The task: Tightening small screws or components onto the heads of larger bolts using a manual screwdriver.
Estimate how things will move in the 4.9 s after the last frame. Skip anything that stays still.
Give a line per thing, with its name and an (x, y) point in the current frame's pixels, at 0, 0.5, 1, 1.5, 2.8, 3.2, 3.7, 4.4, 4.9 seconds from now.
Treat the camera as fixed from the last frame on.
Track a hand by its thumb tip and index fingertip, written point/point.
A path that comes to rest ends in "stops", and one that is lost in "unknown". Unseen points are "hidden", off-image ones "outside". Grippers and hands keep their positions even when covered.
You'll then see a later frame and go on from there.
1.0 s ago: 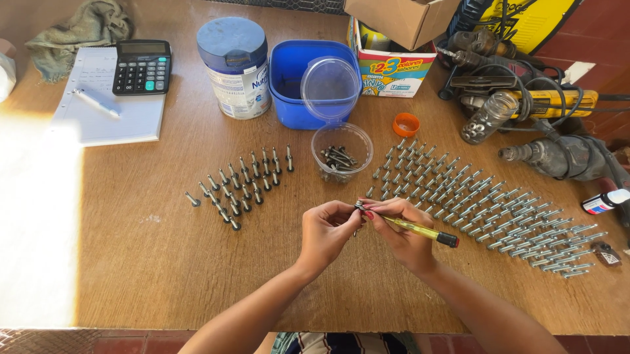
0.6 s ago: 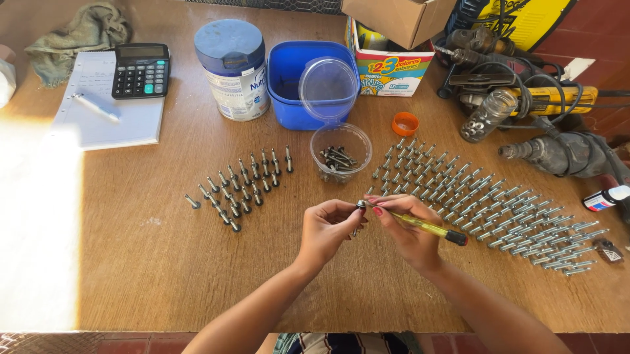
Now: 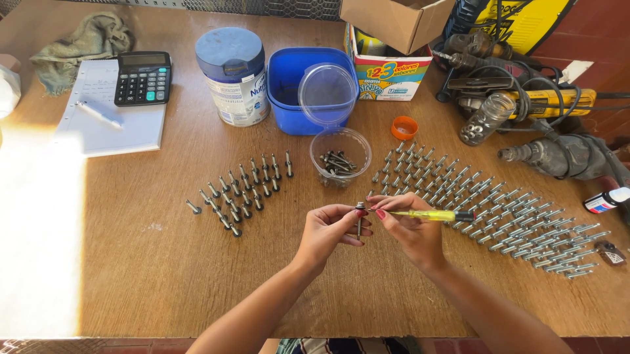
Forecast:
yellow screwdriver with black and red cap: (423, 214) (425, 220) (426, 222) (420, 226) (421, 228) stops
left hand: (363, 212)/(365, 212) (365, 214)/(367, 215) (365, 216)/(365, 216) (366, 216)/(365, 215) (368, 219)/(367, 212) stops

